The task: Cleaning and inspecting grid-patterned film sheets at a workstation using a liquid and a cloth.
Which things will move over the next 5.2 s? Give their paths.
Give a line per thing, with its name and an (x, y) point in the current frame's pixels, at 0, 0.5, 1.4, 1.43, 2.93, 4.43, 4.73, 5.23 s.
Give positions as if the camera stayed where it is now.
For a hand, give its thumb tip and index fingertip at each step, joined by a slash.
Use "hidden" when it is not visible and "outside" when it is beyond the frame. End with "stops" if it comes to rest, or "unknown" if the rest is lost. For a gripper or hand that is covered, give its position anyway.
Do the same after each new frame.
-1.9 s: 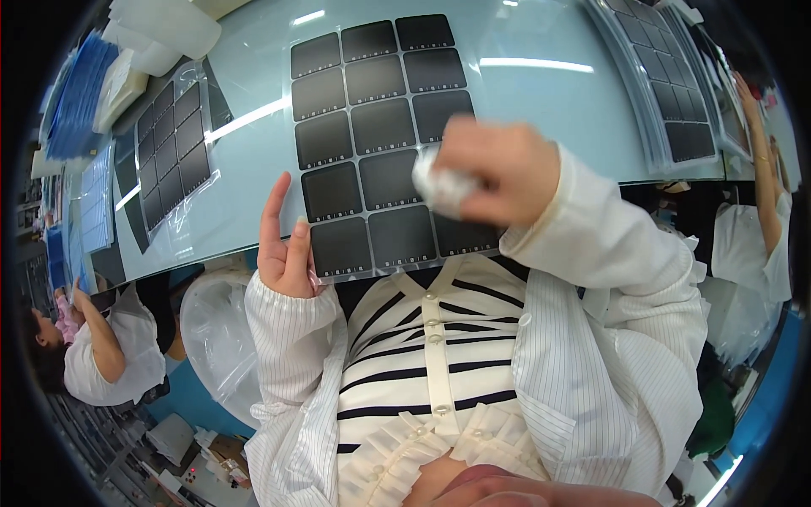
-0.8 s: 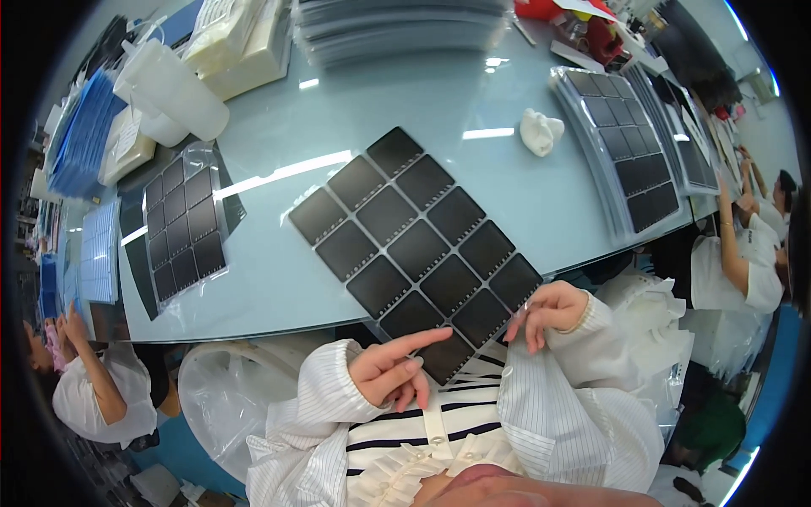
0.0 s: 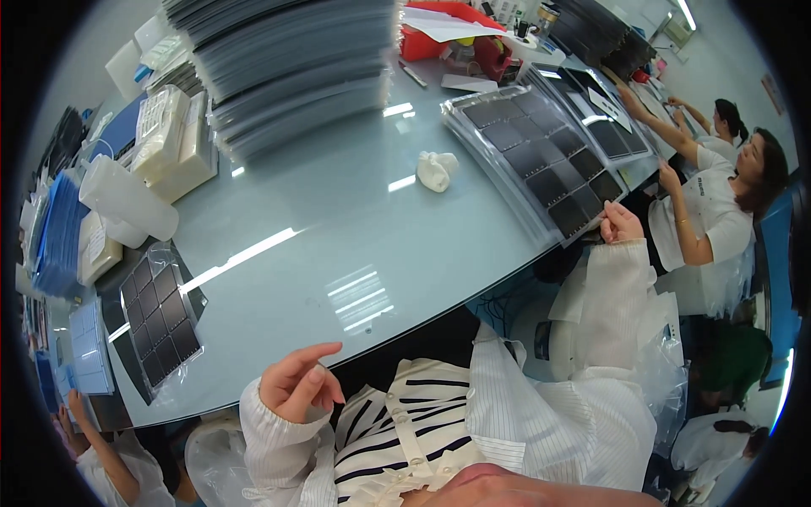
black grid film sheet: (537, 157) (481, 163) stops
black grid film sheet: hidden hidden outside outside (361, 369) (373, 362) (353, 375) (338, 381)
left hand: (317, 370)/(335, 349) (313, 344)/(327, 323) (311, 339)/(324, 317) unknown
right hand: (609, 199)/(607, 212) (611, 171)/(614, 186) outside outside (412, 236)/(399, 217) (442, 275)/(449, 282) (429, 296)/(430, 297) (415, 314)/(419, 312)

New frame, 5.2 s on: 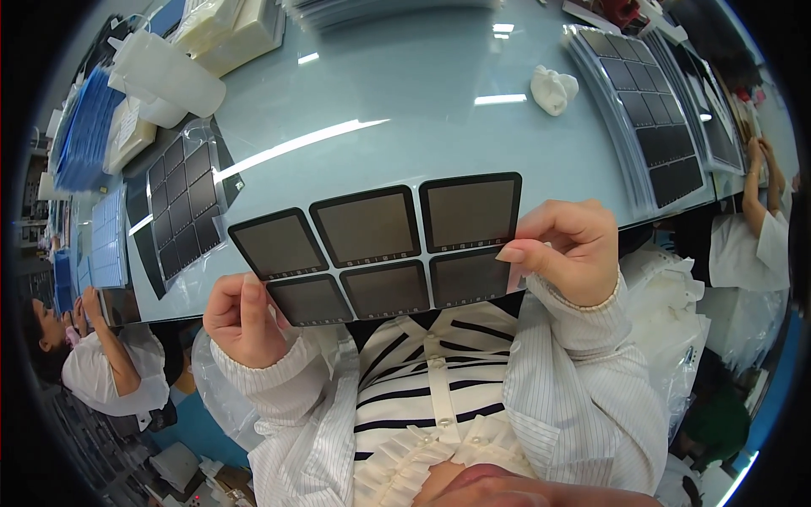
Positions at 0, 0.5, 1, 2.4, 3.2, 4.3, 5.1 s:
black grid film sheet: (390, 314) (381, 314) (389, 279) (459, 284) (426, 238) (327, 225) (395, 173)
left hand: (247, 282)/(260, 287) (237, 282)/(250, 276) (279, 280)/(287, 300) (353, 310)/(343, 322) (319, 300)/(324, 311) (233, 303)/(254, 291) (310, 312)/(311, 327)
right hand: (509, 251)/(513, 250) (501, 247)/(507, 251) (533, 174)/(528, 172) (589, 163)/(581, 141) (590, 113)/(575, 85) (507, 26)/(479, 9) outside

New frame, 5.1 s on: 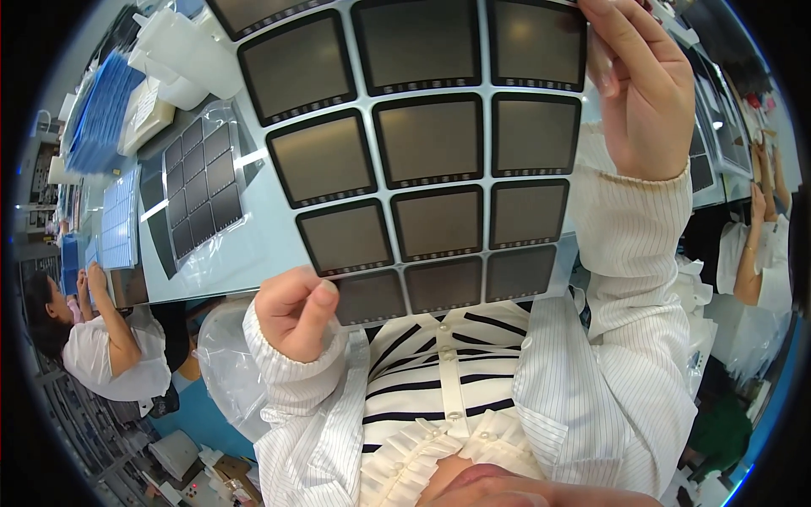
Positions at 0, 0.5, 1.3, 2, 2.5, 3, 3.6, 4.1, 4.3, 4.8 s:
black grid film sheet: (428, 139) (498, 103) (472, 45) (374, 36) (415, 123) (425, 153) (419, 190) (420, 217) (420, 226) (423, 226)
left hand: (329, 286)/(327, 304) (368, 287)/(372, 292) (320, 262)/(328, 273) (248, 266)/(263, 260) (297, 246)/(305, 207) (321, 270)/(326, 228) (333, 308)/(345, 272) (340, 328)/(357, 307) (346, 334)/(358, 322) (350, 332)/(362, 322)

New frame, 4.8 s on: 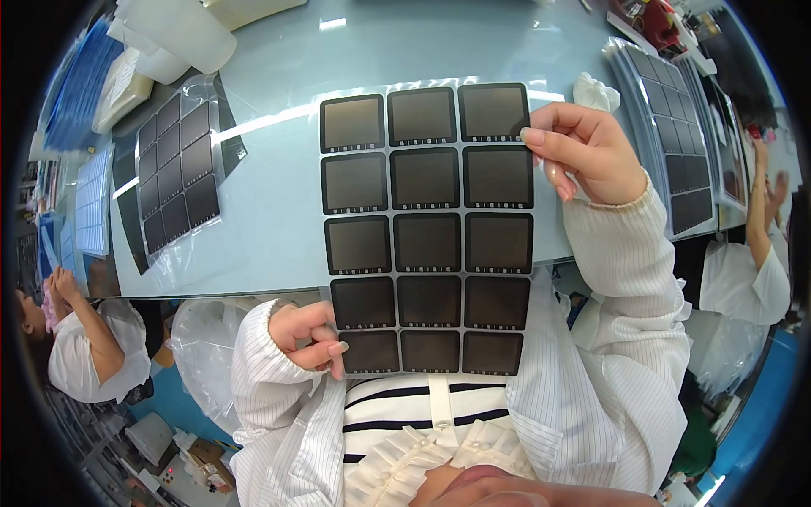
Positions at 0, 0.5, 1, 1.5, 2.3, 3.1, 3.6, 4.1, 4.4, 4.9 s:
crumpled white cloth: (594, 94) (593, 99) (473, 123) (461, 145) (481, 87) (568, 72) stops
black grid film sheet: (427, 242) (422, 242) (403, 246) (398, 251) (410, 251) (430, 209) (472, 204) (717, 166) (683, 147) (700, 140)
left hand: (338, 345)/(351, 333) (339, 344)/(356, 331) (335, 345)/(352, 328) (333, 341)/(353, 322) (341, 342)/(361, 323) (360, 326)/(386, 292) (396, 358)/(412, 338) (371, 366)/(391, 334) (382, 350)/(396, 316) (392, 294)/(402, 273)
right hand: (531, 137)/(533, 145) (598, 93)/(615, 69) (474, 126)/(472, 105) (458, 159)/(460, 136) (460, 111)/(468, 82) (585, 279)/(578, 256) (561, 294)/(550, 291) (724, 237)/(719, 239) (705, 218)/(703, 228) (728, 196)/(740, 196)

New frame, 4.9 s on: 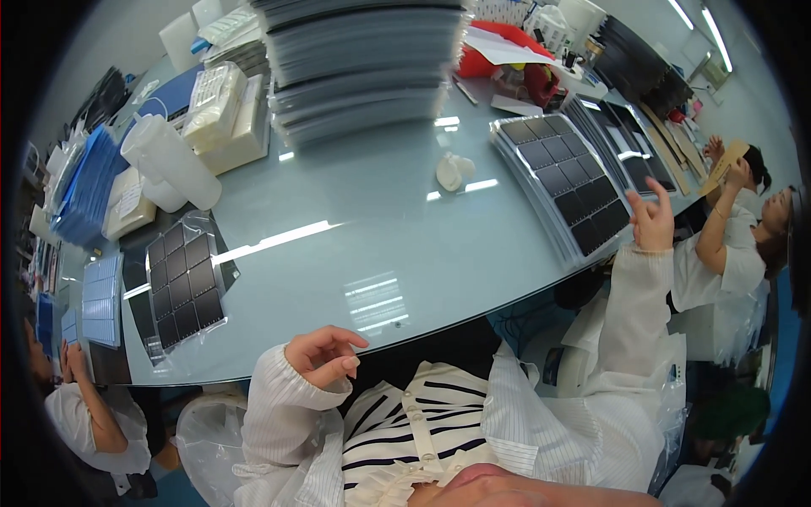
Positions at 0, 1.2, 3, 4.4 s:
black grid film sheet: hidden (301, 276) (412, 340) (368, 356)
left hand: (353, 361)/(359, 348) (296, 320)/(322, 286) (346, 344)/(321, 360) (293, 344)/(280, 362)
right hand: (631, 193)/(648, 184) (403, 158)/(377, 145) (492, 262)/(494, 267) (458, 290)/(462, 292)

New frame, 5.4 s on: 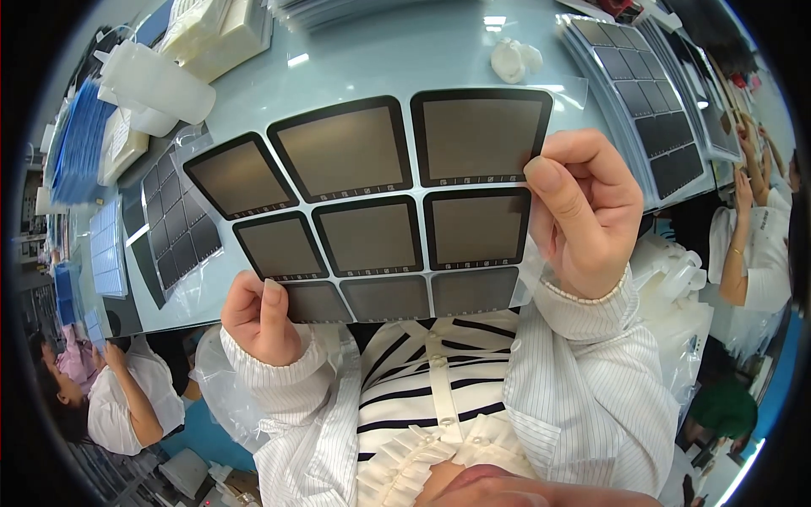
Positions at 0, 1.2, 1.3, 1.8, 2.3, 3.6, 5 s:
black grid film sheet: (387, 298) (391, 302) (393, 302) (444, 292) (457, 285) (397, 231) (316, 158)
left hand: (272, 283)/(276, 297) (275, 288)/(278, 299) (277, 286)/(278, 300) (333, 294)/(323, 309) (357, 298)/(346, 301) (275, 300)/(295, 290) (240, 295)/(255, 278)
right hand: (540, 169)/(536, 165) (549, 172)/(541, 172) (550, 171)/(542, 169) (583, 150)/(578, 146) (593, 149)/(585, 134) (610, 94)/(587, 60) outside

